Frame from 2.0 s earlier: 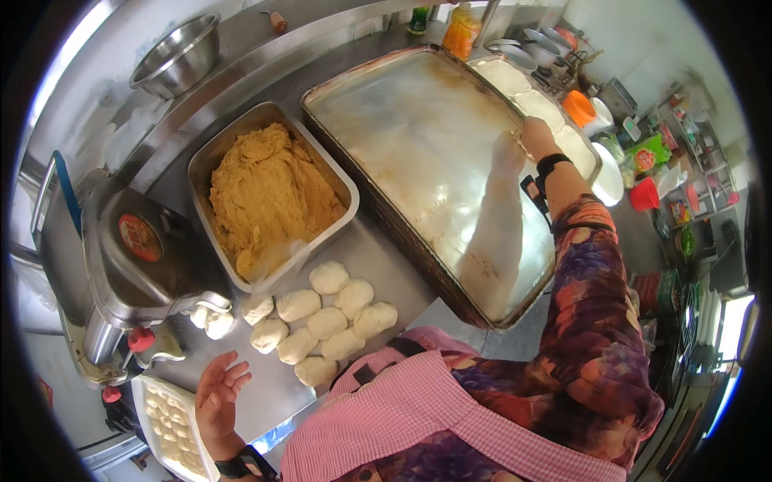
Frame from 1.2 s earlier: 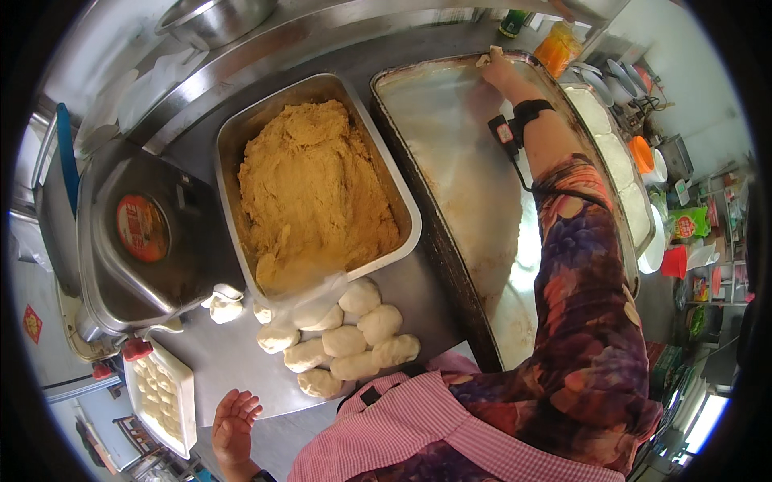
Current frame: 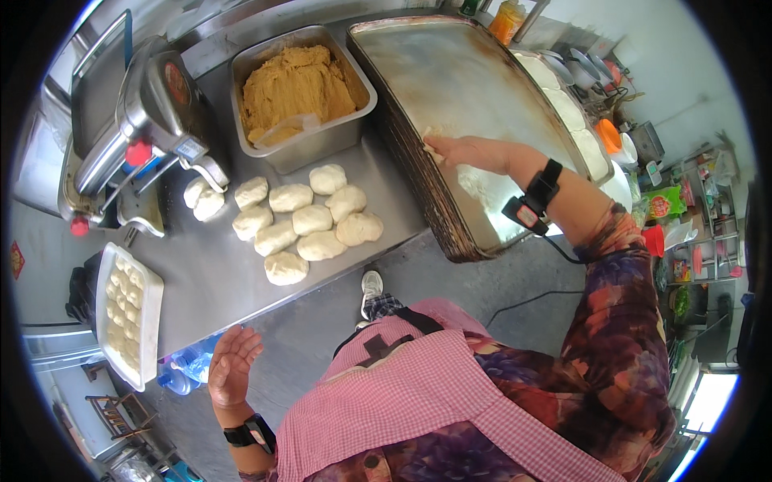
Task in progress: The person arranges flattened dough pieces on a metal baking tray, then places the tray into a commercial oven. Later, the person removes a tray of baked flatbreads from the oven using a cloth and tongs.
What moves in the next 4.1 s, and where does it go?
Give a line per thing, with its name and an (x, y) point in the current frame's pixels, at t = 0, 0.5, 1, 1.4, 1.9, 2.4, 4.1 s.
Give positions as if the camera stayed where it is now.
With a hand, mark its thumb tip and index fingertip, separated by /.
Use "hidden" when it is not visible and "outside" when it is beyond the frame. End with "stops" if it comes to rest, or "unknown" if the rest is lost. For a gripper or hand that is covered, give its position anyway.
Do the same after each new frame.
crumpled oily wiping paper: (432, 146) (488, 238) (572, 167) (536, 118) (459, 203) (341, 251) hidden
left hand: (224, 361)/(237, 327) (253, 393)/(262, 355) (337, 409)/(330, 369) (378, 433)/(366, 400) (358, 450)/(346, 415) outside/(270, 457) outside
right hand: (442, 164)/(423, 144) (501, 248)/(481, 237) (579, 184)/(573, 175) (539, 136)/(530, 127) (471, 206)/(459, 207) (347, 238)/(330, 233) (173, 218)/(181, 212)

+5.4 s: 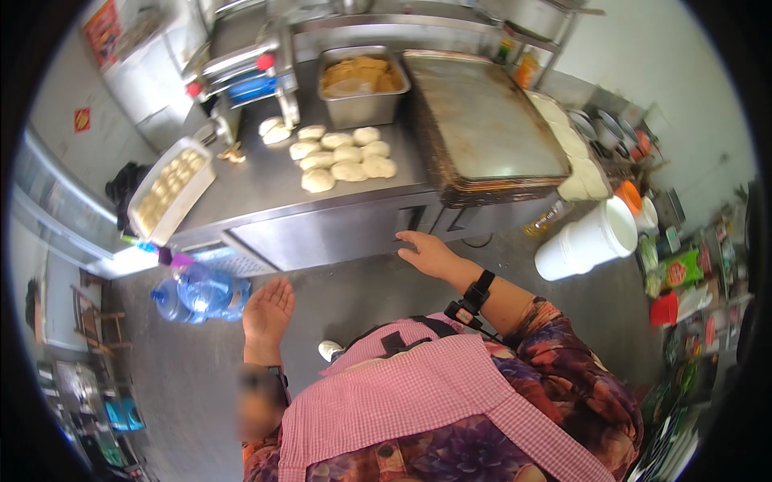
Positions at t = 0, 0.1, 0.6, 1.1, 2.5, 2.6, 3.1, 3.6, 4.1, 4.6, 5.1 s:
baking tray of flattened raw dough: (568, 142) (568, 142) (568, 142) (568, 142) (607, 149) (612, 157) (588, 131) (501, 134) (507, 128) stops
left hand: (259, 288)/(273, 280) (267, 281)/(281, 274) (298, 204)/(311, 201) (395, 159)/(405, 161) (557, 149)/(563, 157) (563, 147)/(569, 157) (551, 115)/(557, 120) (489, 163)/(494, 166) (380, 148)/(380, 144) (392, 148)/(399, 148) (394, 151)/(393, 144)
right hand: (402, 251)/(399, 235) (421, 241)/(419, 226) (555, 224)/(559, 214) (571, 226)/(569, 226) (646, 203)/(643, 190) (653, 214)/(649, 202) (667, 219)/(656, 202) (600, 179)/(595, 181) (595, 194)/(582, 197) (581, 181)/(572, 181) (601, 276)/(595, 271)

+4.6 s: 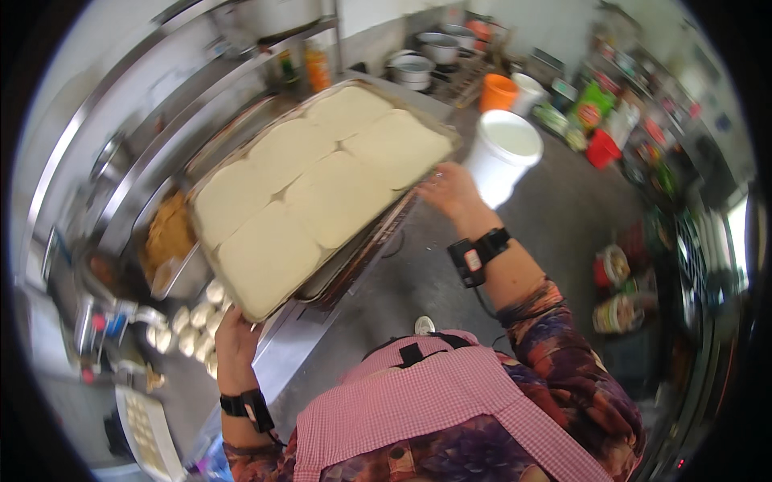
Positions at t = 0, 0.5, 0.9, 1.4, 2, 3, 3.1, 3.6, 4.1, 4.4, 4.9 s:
baking tray of flattened raw dough: (316, 187) (322, 180) (349, 178) (349, 178) (317, 182) (358, 214) (358, 214) hidden hidden hidden hidden
left hand: (237, 306)/(243, 295) (243, 298)/(239, 289) (277, 312)/(269, 298) (284, 326)/(278, 315) (267, 287)/(268, 274) (578, 344)/(595, 342) (617, 388)/(627, 374) (667, 407)/(661, 422) (673, 443)/(672, 443) (683, 424)/(680, 429) (696, 394)/(695, 397)
right hand: (439, 164)/(430, 165) (527, 258)/(518, 251) (572, 346)/(565, 337) (572, 365)/(565, 356) (477, 301)/(472, 288) (585, 350)/(586, 330) (618, 370)/(607, 353) (651, 423)/(663, 413) (679, 450)/(680, 443) unknown

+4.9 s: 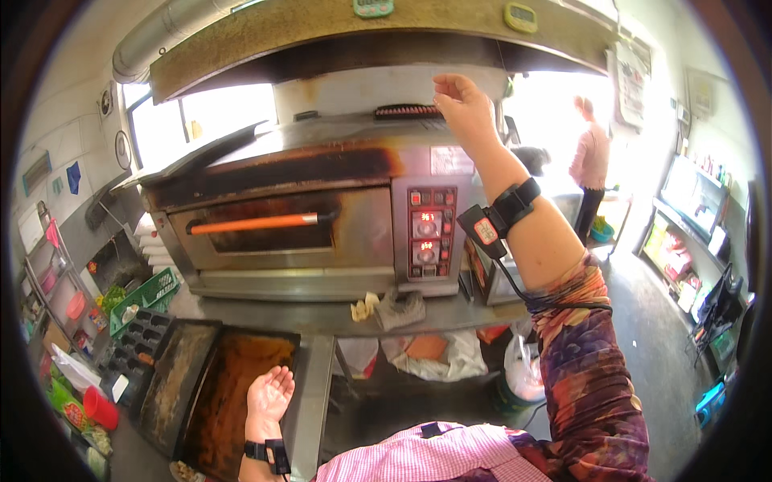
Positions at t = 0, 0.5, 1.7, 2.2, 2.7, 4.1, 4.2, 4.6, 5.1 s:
metal tongs: hidden hidden (463, 287) (468, 292) (474, 308) (509, 296) (503, 291) (503, 282) (487, 281)
gray cloth oven mitt: (399, 311) (399, 311) (399, 311) (399, 311) (398, 310) (343, 290) (335, 287) (304, 267) (295, 222)
left hand: (270, 374)/(277, 371) (286, 341)/(292, 338) (344, 341)/(348, 340) (341, 346)/(344, 346) (360, 325)/(364, 329) (290, 286)/(307, 277) (287, 277)/(304, 269) (272, 251)/(288, 249) (286, 209)/(291, 214)
right hand: (438, 96)/(437, 82) (389, 38)/(393, 5) (462, 314)/(461, 308) (468, 317)/(469, 306) (480, 332)/(486, 334) (517, 334)/(515, 330) (512, 331)/(510, 326) (507, 322)/(506, 318) (490, 321)/(492, 318)

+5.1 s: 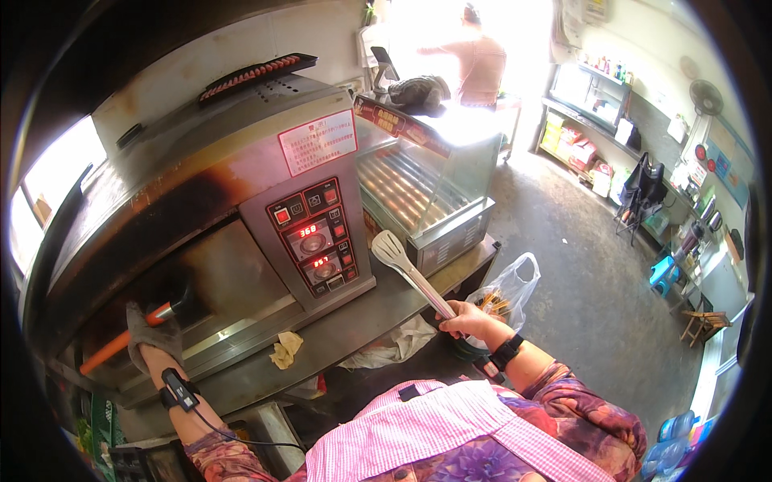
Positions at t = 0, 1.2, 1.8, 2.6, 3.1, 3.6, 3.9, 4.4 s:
metal tongs: (415, 277) (445, 288) (429, 279) (417, 291) (421, 287) (410, 294) (410, 303) (409, 353)
gray cloth oven mitt: (153, 335) (147, 330) (207, 415) (171, 441) (121, 333) (139, 335) (157, 389) outside
oven door with orange handle: (151, 319) (154, 333) (175, 394) (194, 383) stops
baking tray of baked flatbreads: hidden hidden (120, 320) (120, 320) (115, 317) (125, 322) (131, 345) (176, 420)
left hand: (137, 305)/(146, 305) (160, 319)/(148, 314) (217, 400)/(233, 380) (180, 411)/(165, 406) (133, 314)/(117, 297) (151, 336)/(150, 334) (175, 388)/(175, 389) outside
right hand: (441, 328)/(438, 318) (475, 331)/(470, 321) (466, 317)/(461, 310) (455, 323)/(450, 316) (453, 329)/(449, 320) (442, 334)/(440, 324) (446, 337)/(443, 330) (455, 367)/(449, 358)

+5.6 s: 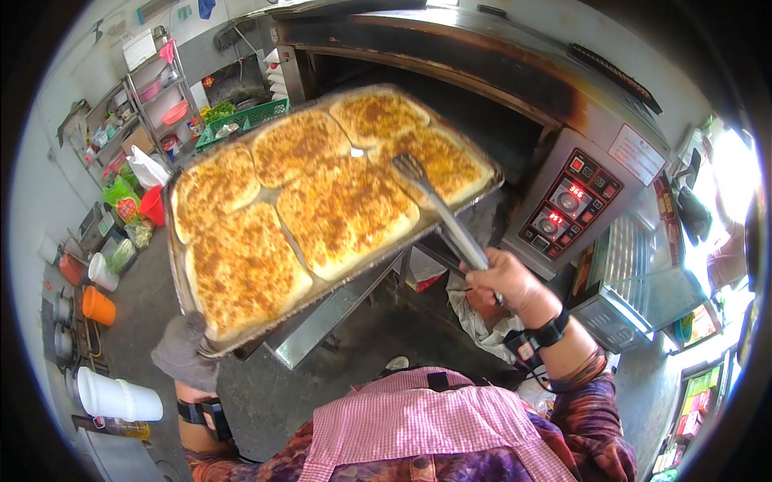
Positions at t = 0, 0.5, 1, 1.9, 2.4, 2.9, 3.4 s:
metal tongs: (444, 217) (571, 137) (676, 176) (581, 304) (581, 304) (570, 285) (566, 284)
gray cloth oven mitt: (189, 349) (148, 228) (384, 46) (400, 247) (429, 167) (441, 180) (447, 259)
oven door with orange handle: (464, 235) (464, 235) (464, 235) (395, 159) (418, 122) (426, 105) (426, 105)
baking tray of baked flatbreads: (316, 199) (377, 73) (546, 69) (600, 91) stops
left hand: (193, 315)/(198, 311) (140, 170)/(161, 153) (410, 13)/(419, 16) (408, 229)/(421, 232) (435, 130)/(447, 135) (463, 172)/(465, 164) (458, 242)/(467, 248)
right hand: (467, 278)/(465, 270) (589, 201)/(578, 199) (680, 202)/(668, 206) (570, 346)/(567, 340) (567, 332)/(565, 337) (558, 301)/(556, 308) (556, 301)/(562, 303)

